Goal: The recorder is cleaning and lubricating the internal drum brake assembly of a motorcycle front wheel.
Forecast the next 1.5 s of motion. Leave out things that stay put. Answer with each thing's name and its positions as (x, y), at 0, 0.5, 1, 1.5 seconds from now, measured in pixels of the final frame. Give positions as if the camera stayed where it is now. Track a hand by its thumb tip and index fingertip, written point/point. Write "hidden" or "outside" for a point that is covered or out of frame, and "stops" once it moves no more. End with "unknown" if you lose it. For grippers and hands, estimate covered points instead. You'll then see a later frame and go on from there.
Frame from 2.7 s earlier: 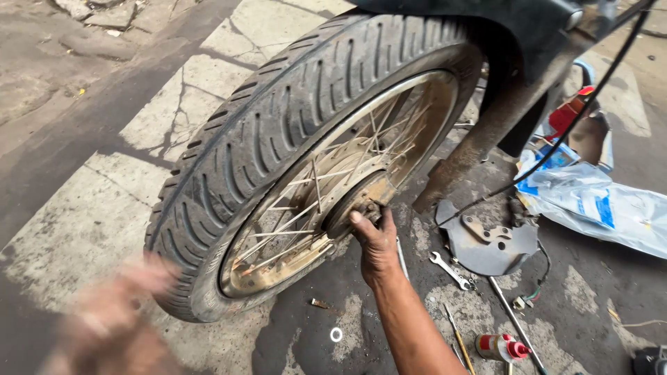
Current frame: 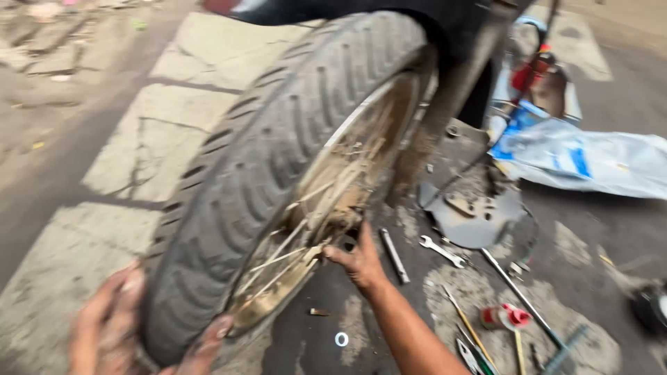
spoked motorcycle wheel with drum brake: (307, 196) (317, 209) (327, 207) (316, 204)
right hand: (325, 253)/(355, 212) (323, 257)/(336, 229) (322, 268)/(341, 240) outside

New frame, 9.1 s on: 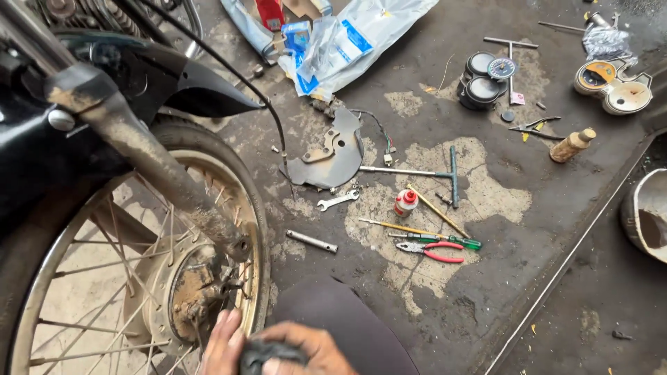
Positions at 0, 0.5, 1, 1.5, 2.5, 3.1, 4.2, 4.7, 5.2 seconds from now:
dark grey rag: (269, 356) (245, 337) (348, 346) stops
long brass-coloured axle bolt: (438, 211) (438, 211) (438, 200) (466, 178) (339, 244) (341, 241) (339, 237) stops
small oil bottle with red cap: (405, 203) (405, 203) (405, 203) (405, 203) (405, 203) (351, 261) (341, 264) (346, 259) (348, 257)
left hand: (247, 352)/(240, 334) (246, 298)/(246, 284) (343, 337)/(334, 319) (325, 281)/(319, 268) (320, 267)/(312, 259) (318, 264)/(311, 253) (317, 263)/(311, 255) (316, 258)/(313, 257) (313, 253)/(317, 258)
right hand: (272, 363)/(259, 342) (298, 343)/(263, 325) (438, 207)/(444, 201) (464, 187)/(474, 185) (390, 210)/(429, 194) (352, 276)/(354, 247) (349, 276)/(345, 249) (350, 270)/(346, 243) (352, 270)/(350, 244)

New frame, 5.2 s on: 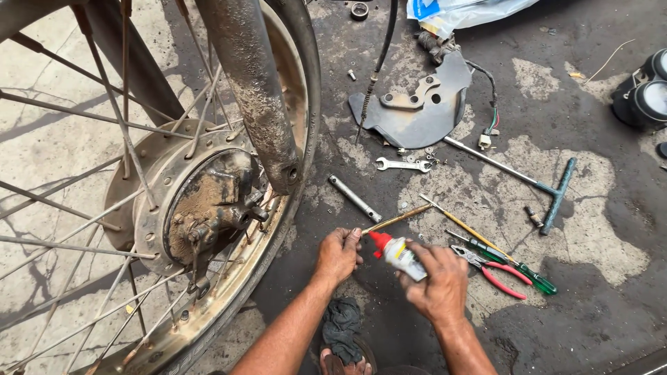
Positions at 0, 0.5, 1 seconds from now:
small oil bottle with red cap: (400, 255) (416, 246) (439, 231)
right hand: (401, 275)/(412, 244) (415, 262)/(426, 234) (436, 247)/(449, 223)

